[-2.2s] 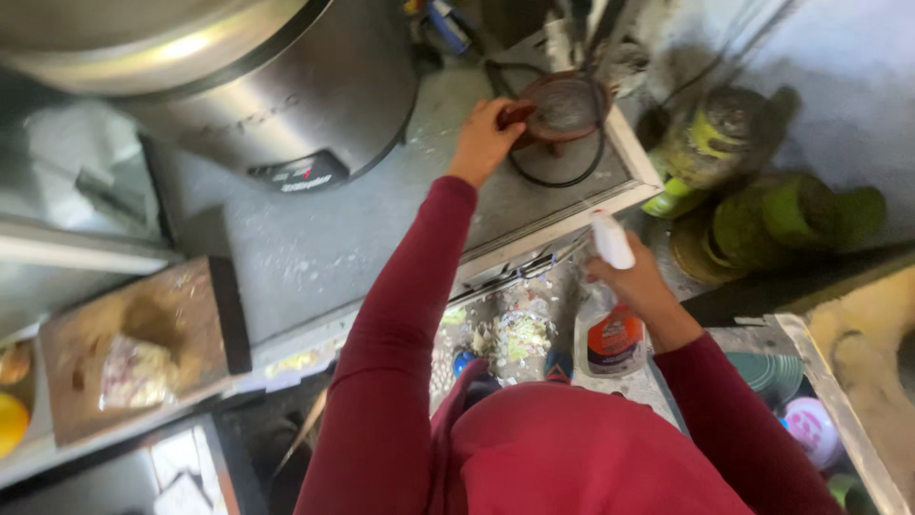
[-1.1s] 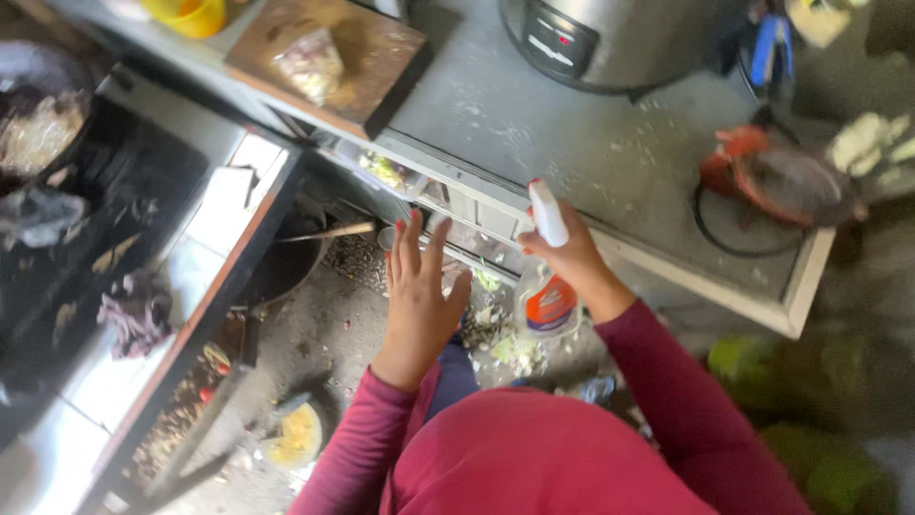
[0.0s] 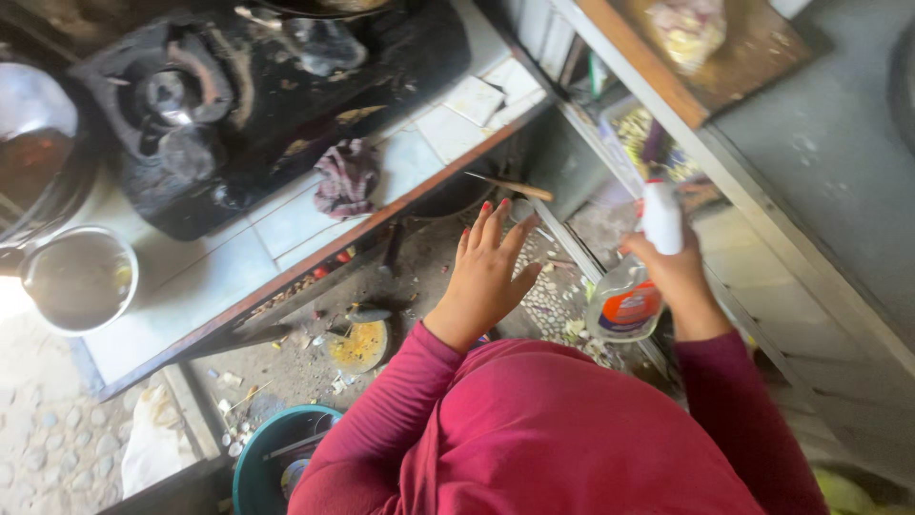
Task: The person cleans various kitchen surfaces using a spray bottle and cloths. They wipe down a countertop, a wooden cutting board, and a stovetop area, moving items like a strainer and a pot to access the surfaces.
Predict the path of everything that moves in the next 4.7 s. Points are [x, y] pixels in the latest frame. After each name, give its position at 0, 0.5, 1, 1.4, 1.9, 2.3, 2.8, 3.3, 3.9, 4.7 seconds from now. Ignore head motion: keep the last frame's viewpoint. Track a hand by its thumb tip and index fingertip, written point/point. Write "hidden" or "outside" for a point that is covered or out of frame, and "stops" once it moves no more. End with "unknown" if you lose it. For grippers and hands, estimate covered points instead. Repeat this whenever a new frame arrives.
clear spray bottle with white nozzle: [636, 276] [503, 233] [547, 162] [541, 78] [547, 111] [505, 160] [405, 199] [312, 278] [358, 274] [493, 216]
left hand: [538, 268]/[530, 217] [404, 263]/[382, 222] [423, 199]/[402, 156] [471, 109]/[449, 59] [418, 109]/[388, 78] [351, 155]/[314, 133] [238, 286]/[201, 273] [181, 364]/[140, 356] [204, 334]/[172, 318] [280, 234]/[260, 203]
right hand: [625, 239]/[641, 211] [472, 207]/[470, 178] [523, 122]/[526, 104] [515, 49]/[515, 31] [505, 95]/[504, 87] [471, 159]/[467, 145] [378, 189]/[375, 170] [289, 291]/[267, 262] [326, 278]/[318, 256] [479, 182]/[486, 162]

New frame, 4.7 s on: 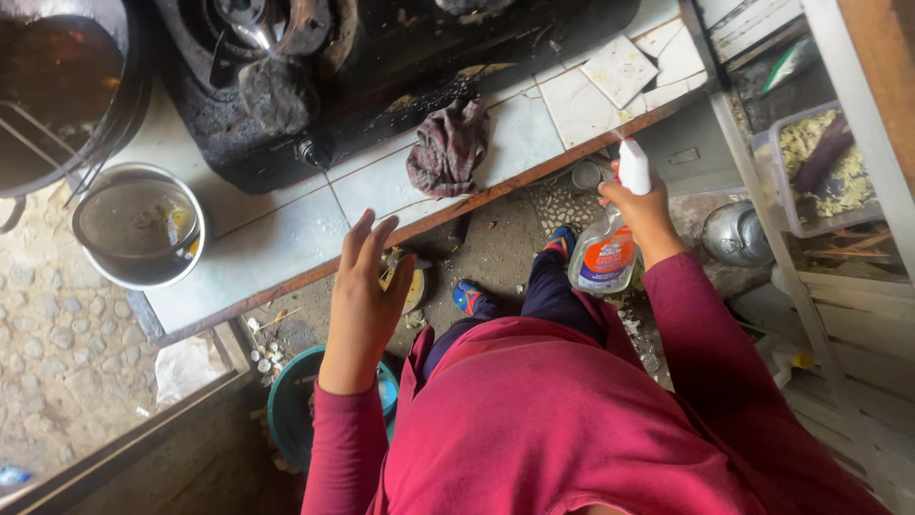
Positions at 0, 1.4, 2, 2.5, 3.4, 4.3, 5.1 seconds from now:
clear spray bottle with white nozzle: [612, 229] [551, 141] [520, 114] stops
purple-gray checkered cloth: [449, 149] [408, 186] [496, 246] [707, 305] [851, 426] outside outside
left hand: [410, 257]/[392, 217] [373, 216]/[372, 188] [432, 270]/[445, 243] [611, 279]/[631, 261] [912, 374]/outside [881, 346]/[894, 311] [906, 374]/[893, 370]
right hand: [603, 183]/[614, 158] [537, 147]/[559, 115] [538, 264]/[523, 242] [753, 289]/[748, 266] [863, 376]/[844, 352] outside outside

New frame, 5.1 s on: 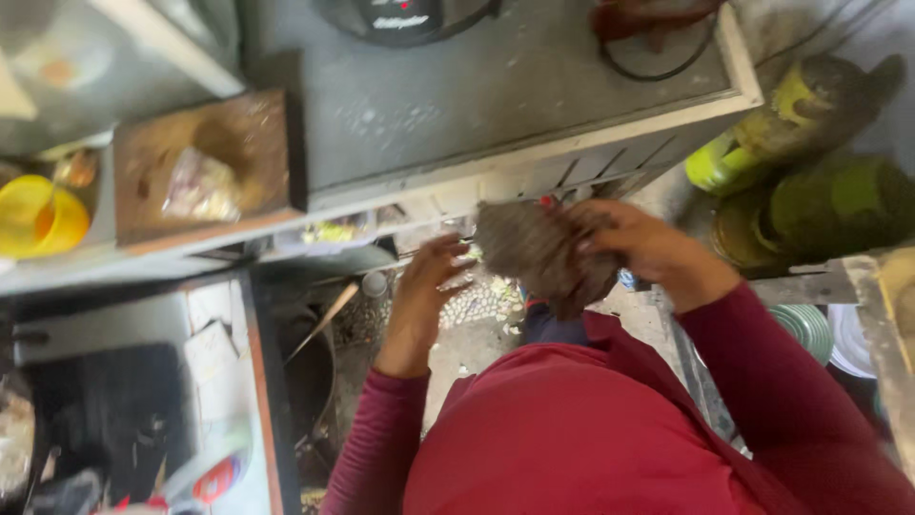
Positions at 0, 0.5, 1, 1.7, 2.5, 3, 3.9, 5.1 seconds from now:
reddish-brown plastic strainer: [655, 11] outside outside outside outside outside outside outside
purple-gray checkered cloth: [546, 255] [750, 64] [647, 61] outside [543, 88] [544, 106] [521, 140] [534, 79]
left hand: [441, 257]/[454, 243] [604, 30]/[574, 2] [617, 16]/outside outside outside [512, 10]/[505, 0] [530, 37]/[518, 26] [485, 26]/[478, 10]
right hand: [580, 248]/[559, 215] [732, 93]/[744, 64] [605, 100]/[602, 68] [499, 8]/outside [531, 122]/[522, 107] [552, 132]/[544, 114] [540, 158]/[534, 144] [539, 120]/[527, 106]

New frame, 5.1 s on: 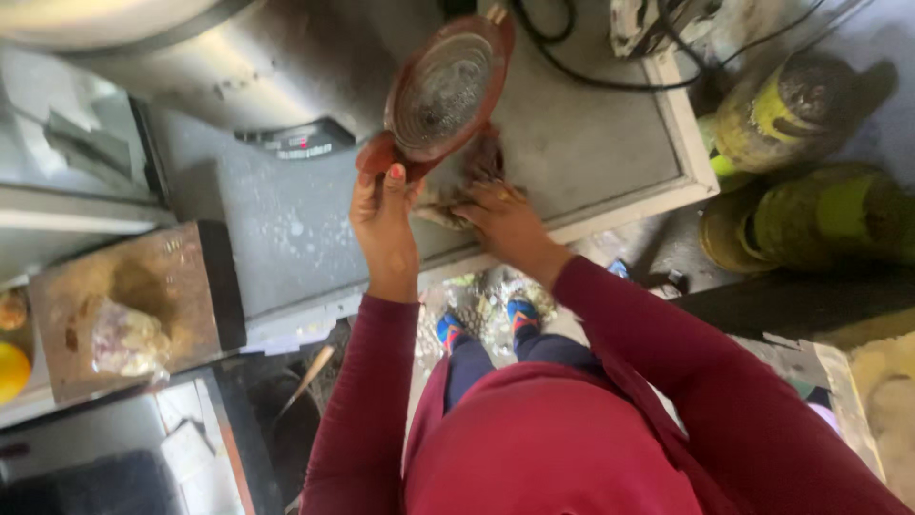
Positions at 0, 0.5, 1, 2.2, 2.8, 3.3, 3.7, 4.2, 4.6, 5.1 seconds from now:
reddish-brown plastic strainer: [446, 92] [491, 107] [547, 117] [393, 151] stops
purple-gray checkered cloth: [469, 179] [661, 102] [537, 214] [234, 107] [194, 178] [272, 138] [329, 176] [210, 29] outside [202, 118]
left hand: [393, 171]/[385, 145] [431, 170]/[423, 147] [496, 152]/[485, 126] [182, 395]/[175, 379] [113, 276]/[100, 249] [77, 318]/[62, 294] [43, 288]/[0, 264] [88, 187]/[34, 165] [84, 184]/[77, 185] [145, 222]/[85, 157]
right hand: [479, 221]/[465, 208] [672, 142]/[665, 115] [515, 271]/[500, 250] [255, 150]/[238, 125] [256, 202]/[209, 191] [295, 176]/[289, 161] [328, 223]/[323, 183] [210, 58]/[213, 21] [174, 23]/outside [217, 156]/[201, 151]

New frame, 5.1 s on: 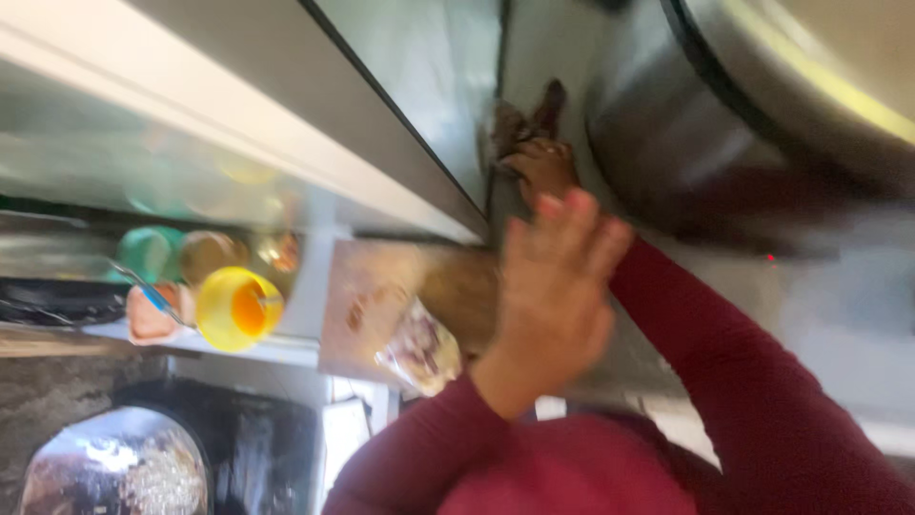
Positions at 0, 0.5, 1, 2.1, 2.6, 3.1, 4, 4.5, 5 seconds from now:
purple-gray checkered cloth: [525, 126] [597, 265] [872, 388] [552, 310] [621, 253] [521, 263] [431, 342] [713, 409] [830, 420]
wooden cutting board with a bag of sliced onions: [415, 315] [415, 315] [415, 315] [443, 279] [417, 309] [418, 390] outside [464, 456] [563, 364]
left hand: [598, 292]/[616, 222] [576, 324]/[577, 260] [607, 363]/[642, 314] [362, 352]/[350, 342] [383, 371]/[385, 354] [400, 464]/[394, 435] outside outside/[433, 471] [546, 396]/[529, 370]
right hand: [519, 168]/[504, 156] [601, 303]/[581, 292] [871, 407]/[867, 377] [571, 318]/[560, 297] [646, 264]/[651, 232] [554, 281]/[530, 255] [466, 332]/[457, 336] [736, 359]/[716, 368] [907, 387]/[871, 364]

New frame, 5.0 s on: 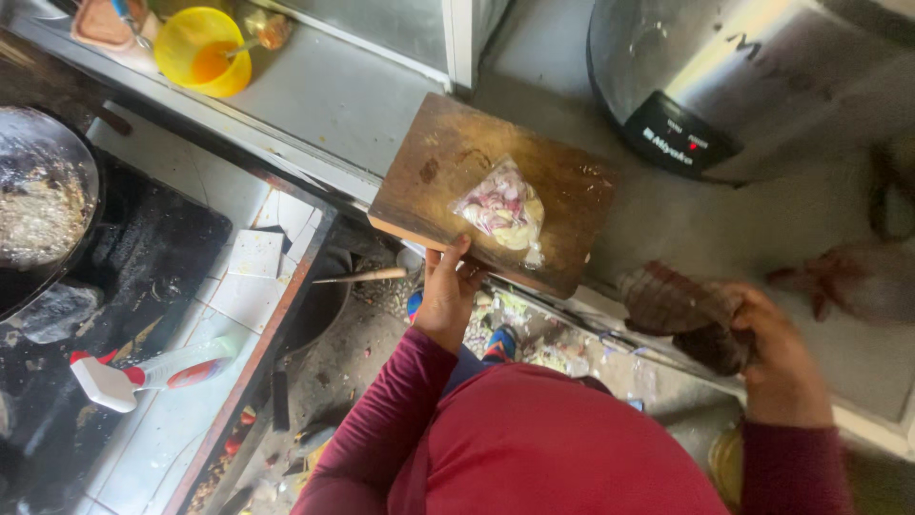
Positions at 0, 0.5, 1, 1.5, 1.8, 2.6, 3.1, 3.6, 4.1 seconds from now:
purple-gray checkered cloth: [686, 315] [564, 238] [356, 69] [261, 117] [257, 139] [301, 156] [359, 204] [350, 114] [350, 114]
wooden cutting board with a bag of sliced onions: [493, 195] [489, 200] [476, 189] stops
left hand: [464, 242]/[457, 226] [458, 237]/[477, 236] [223, 285]/[230, 249] [188, 262]/[212, 234] [187, 246]/[210, 220] [167, 270]/[192, 241] [201, 213]/[207, 177] [359, 229]/[321, 136] outside
right hand: [750, 321]/[730, 300] [602, 206]/[559, 190] [362, 74]/[348, 48] [273, 140]/[242, 121] [280, 166]/[254, 154] [332, 174]/[311, 149] [355, 180]/[347, 160] [432, 222]/[491, 178] outside

